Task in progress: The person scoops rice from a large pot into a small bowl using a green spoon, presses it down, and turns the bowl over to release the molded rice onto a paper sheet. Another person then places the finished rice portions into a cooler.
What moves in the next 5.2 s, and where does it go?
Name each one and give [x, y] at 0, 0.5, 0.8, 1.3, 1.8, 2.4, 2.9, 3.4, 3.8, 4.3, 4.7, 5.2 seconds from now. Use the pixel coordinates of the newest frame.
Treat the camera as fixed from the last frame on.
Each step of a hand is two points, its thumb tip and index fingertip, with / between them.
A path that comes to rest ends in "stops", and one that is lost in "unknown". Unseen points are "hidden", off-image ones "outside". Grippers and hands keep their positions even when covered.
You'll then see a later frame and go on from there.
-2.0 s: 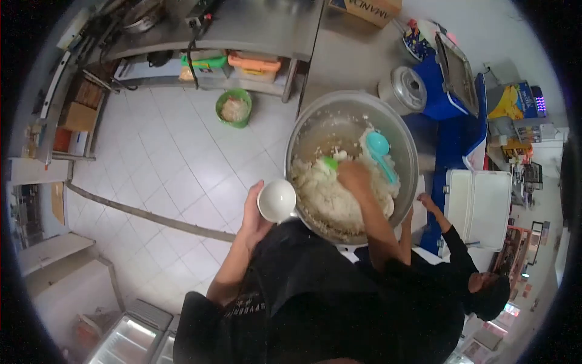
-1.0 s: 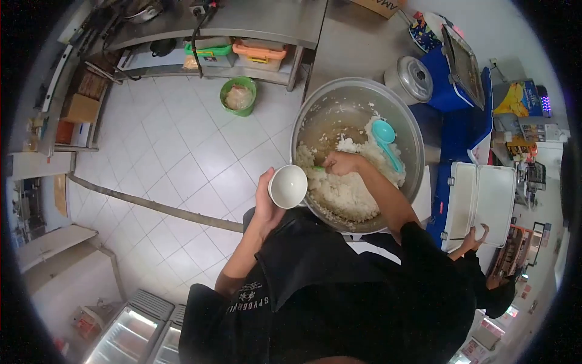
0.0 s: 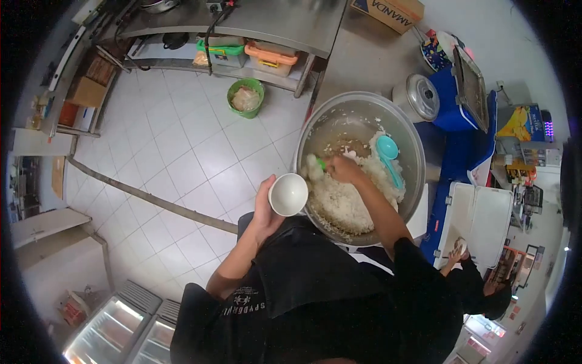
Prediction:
small white bowl: [288, 195] [293, 172] [352, 156] [356, 150] [367, 169] [430, 222] [438, 213] [274, 205] [285, 201] [284, 196] [288, 186] [348, 157]
green rice spoon: [320, 164] [337, 178] [369, 155] [390, 166] [398, 198] [375, 292] [398, 280] [365, 160] [355, 141] [319, 178] [329, 191] [360, 158]
molded rice portion: hidden [329, 175] [359, 146] [352, 146] [361, 162] [399, 199] [416, 217] [416, 217] hidden hidden hidden hidden
molded rice portion: hidden hidden hidden hidden hidden hidden hidden hidden hidden hidden [317, 188] [356, 142]
left hand: [270, 173]/[294, 176] [285, 159]/[292, 158] [349, 141]/[353, 144] [351, 132]/[363, 135] [365, 152]/[377, 157] [435, 212]/[436, 212] [447, 213]/[439, 196] [255, 185]/[273, 186] [271, 178]/[288, 186] [271, 173]/[289, 179] [271, 166]/[290, 171] [348, 136]/[358, 143]
right hand: [331, 165]/[325, 161] [348, 183]/[352, 187] [367, 167]/[372, 159] [396, 185]/[395, 172] [403, 214]/[405, 198] [374, 299]/[375, 295] [398, 290]/[396, 287] [364, 171]/[365, 170] [355, 152]/[356, 154] [331, 186]/[333, 186] [337, 193]/[338, 197] [357, 179]/[368, 166]

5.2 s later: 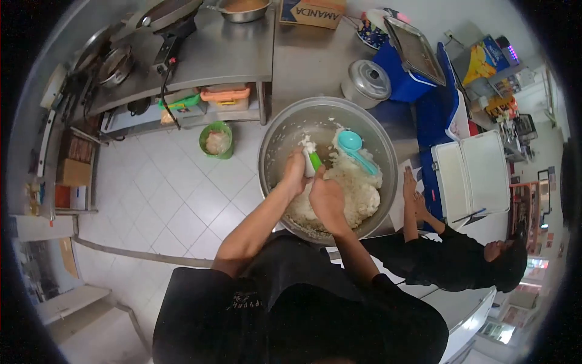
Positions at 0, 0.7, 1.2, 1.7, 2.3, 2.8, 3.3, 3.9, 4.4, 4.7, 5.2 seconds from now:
small white bowl: [307, 164] [317, 161] [257, 145] [277, 152] [313, 157] [314, 169] [303, 160] [421, 203] [428, 191] [371, 171] [263, 206]
green rice spoon: [316, 161] [323, 164] [304, 180] [311, 183] [351, 158] [330, 175] [341, 182] [414, 238] [399, 275] [417, 234] [379, 200]
molded rice portion: [308, 148] [316, 154] [255, 143] [278, 152] [312, 154] [315, 164] [302, 157] [415, 201] [410, 197] stops
left hand: [301, 146]/[313, 148] [307, 148]/[322, 148] [243, 129]/[263, 123] [263, 135]/[275, 133] [303, 143]/[318, 139] [306, 150]/[320, 153] [296, 139]/[316, 149] [419, 189]/[427, 191] [430, 197]/[431, 180] [368, 161]/[365, 151] [244, 186]/[263, 188]
right hand: [319, 181]/[326, 166] [324, 187]/[323, 170] [320, 187]/[317, 185] [326, 192]/[320, 188] [352, 183]/[362, 160] [339, 193]/[334, 181] [352, 189]/[351, 195] [417, 249]/[419, 242] [400, 281]/[402, 280] [420, 246]/[417, 244] [383, 205]/[385, 207]

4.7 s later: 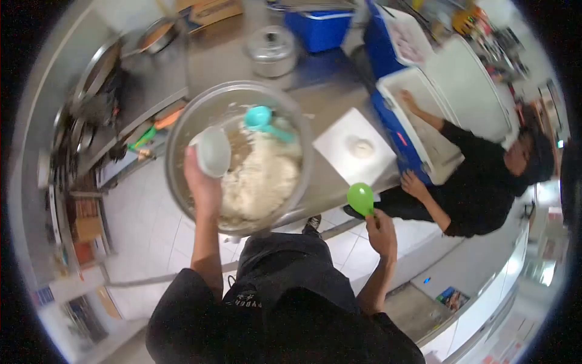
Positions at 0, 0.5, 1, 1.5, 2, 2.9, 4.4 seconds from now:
small white bowl: [211, 152] [165, 213] [163, 216] stops
green rice spoon: [361, 198] [283, 172] [237, 178] [272, 170] [226, 190] [210, 174] [201, 167]
left hand: [187, 147]/[201, 135] [149, 201]/[165, 197] [151, 202]/[166, 202] [149, 203]/[164, 205] [148, 204]/[163, 204] [147, 202]/[156, 200] [145, 209]/[159, 205]
right hand: [369, 213]/[368, 211] [286, 176]/[293, 178] [240, 184]/[245, 182] [271, 167]/[280, 166] [234, 190]/[239, 184] [216, 182]/[222, 175] [210, 171]/[214, 170]

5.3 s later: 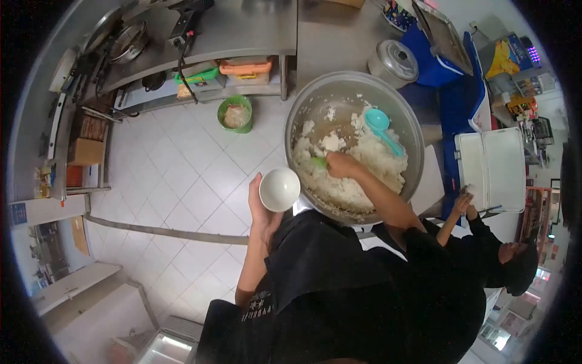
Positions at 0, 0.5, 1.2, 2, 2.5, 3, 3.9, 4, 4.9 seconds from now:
small white bowl: [279, 189] [278, 190] [340, 135] [346, 141] [394, 149] [436, 181] [366, 145] [356, 140] [309, 142]
green rice spoon: [318, 163] [323, 169] [351, 134] [355, 145] [428, 200] [409, 264] [364, 186] [347, 183] [345, 137]
molded rice portion: hidden hidden [345, 123] [350, 136] [400, 149] [419, 163] [447, 188] [447, 188] hidden
left hand: [256, 175]/[279, 174] [255, 173]/[280, 170] [335, 118]/[346, 122] [337, 124]/[348, 126] [387, 132]/[404, 136] [442, 182]/[443, 172] [373, 143]/[359, 124] [364, 135]/[351, 116] [294, 124]/[309, 124]
right hand: [333, 167]/[331, 162] [329, 173]/[334, 176] [353, 152]/[355, 144] [354, 161]/[351, 157] [431, 215]/[445, 205] [409, 271]/[413, 271] [384, 223]/[374, 154] [366, 219]/[366, 150] [353, 144]/[353, 144]

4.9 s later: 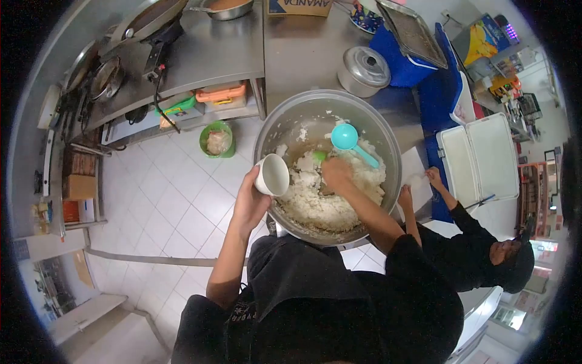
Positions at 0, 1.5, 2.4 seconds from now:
small white bowl: [272, 176] [262, 234] [266, 233]
green rice spoon: [319, 157] [308, 173] [293, 176]
left hand: [255, 161]/[272, 157] [241, 226]/[256, 219] [247, 224]/[261, 218]
right hand: [327, 162]/[327, 163] [324, 174]/[323, 172] [307, 170]/[308, 167]

